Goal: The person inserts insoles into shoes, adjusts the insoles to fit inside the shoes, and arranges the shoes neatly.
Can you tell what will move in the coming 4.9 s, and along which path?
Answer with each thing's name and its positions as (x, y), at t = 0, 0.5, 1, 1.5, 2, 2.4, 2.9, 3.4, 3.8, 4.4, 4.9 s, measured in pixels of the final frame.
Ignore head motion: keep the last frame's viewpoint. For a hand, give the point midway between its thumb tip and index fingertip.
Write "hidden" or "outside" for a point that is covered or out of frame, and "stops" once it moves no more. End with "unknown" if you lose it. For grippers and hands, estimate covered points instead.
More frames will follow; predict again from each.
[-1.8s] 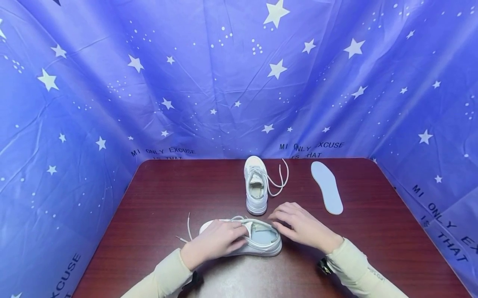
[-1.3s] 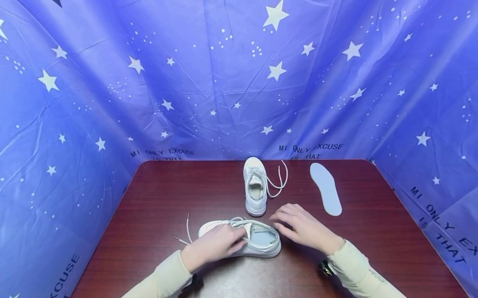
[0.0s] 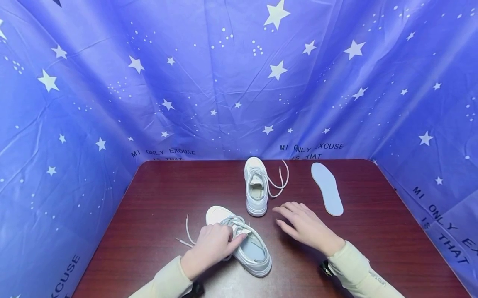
white sneaker: (240, 238) (239, 238) (236, 236) (234, 224) (231, 208) (229, 203) (227, 195) (226, 189) stops
left hand: (242, 241) (238, 240) (232, 234) (228, 222) (225, 204) (225, 197) (224, 188) (224, 180) (223, 177) (222, 177) (219, 182)
right hand: (282, 216) (284, 212) (287, 212) (288, 213) (290, 213) (291, 215) (292, 217) (293, 219) (293, 221) (291, 222) (289, 220)

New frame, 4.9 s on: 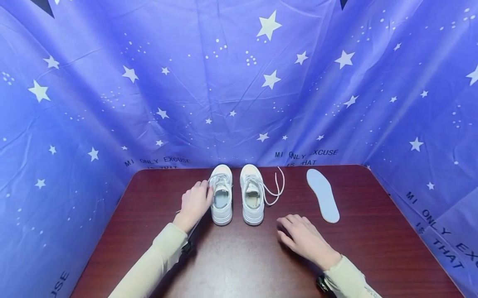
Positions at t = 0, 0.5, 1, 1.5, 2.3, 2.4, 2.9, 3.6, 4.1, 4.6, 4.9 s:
white sneaker: (252, 195) (252, 195) (252, 195) (252, 195) (251, 194) (251, 195) (253, 196) (258, 205) (262, 215) (267, 229) (270, 234)
left hand: (215, 190) (219, 203) (225, 220) (230, 228) (228, 230) (227, 230) (227, 230) (227, 232) (225, 233) stops
right hand: (285, 227) (284, 223) (284, 221) (277, 201) (267, 186) (267, 187) (268, 188) (272, 195) (276, 206) (281, 218) (282, 224)

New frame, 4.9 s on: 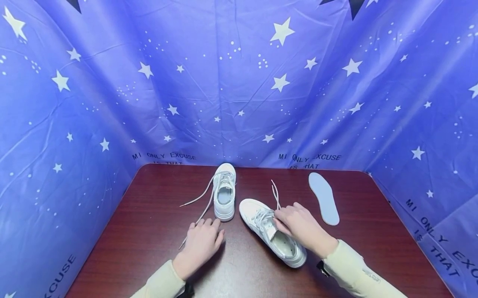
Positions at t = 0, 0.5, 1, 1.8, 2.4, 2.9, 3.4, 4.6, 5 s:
white sneaker: (272, 232) (268, 243) (260, 251) (248, 252) stops
left hand: (226, 229) (222, 227) (221, 227) (224, 230) (229, 228) (258, 234) (266, 249) (257, 246) (257, 244)
right hand: (284, 222) (278, 232) (268, 240) (258, 239) (277, 234) (286, 241) stops

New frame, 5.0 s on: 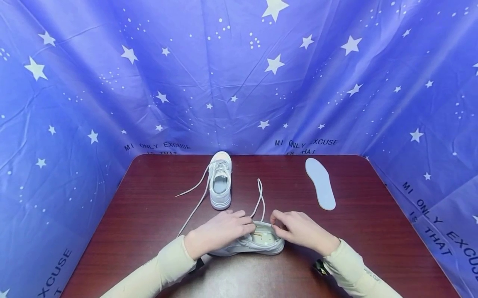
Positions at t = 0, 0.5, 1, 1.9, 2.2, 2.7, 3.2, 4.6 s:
right hand: (281, 227) (280, 227) (280, 226) (283, 219) (295, 212) (310, 200) (322, 190) (326, 181)

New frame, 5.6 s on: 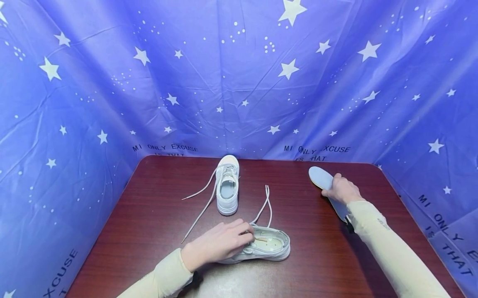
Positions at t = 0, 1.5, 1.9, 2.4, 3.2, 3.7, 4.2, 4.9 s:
light blue insole: (330, 193) (324, 197) (320, 200) (314, 206) (304, 218) (301, 224) (303, 232) (303, 238)
right hand: (337, 189) (327, 192) (323, 194) (317, 200) (307, 214) (304, 221) (304, 228) (304, 236)

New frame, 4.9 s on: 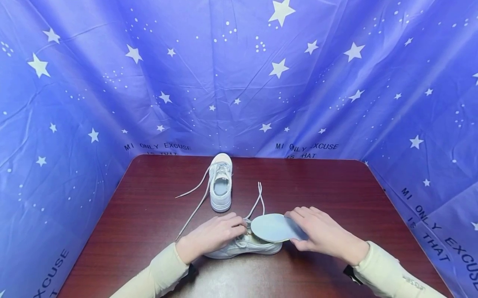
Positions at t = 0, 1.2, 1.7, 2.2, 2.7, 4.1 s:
light blue insole: (294, 229) (292, 228) (289, 229) (283, 230) (277, 232) (274, 233)
right hand: (296, 229) (290, 230) (286, 231) (280, 233) (274, 235) (288, 234)

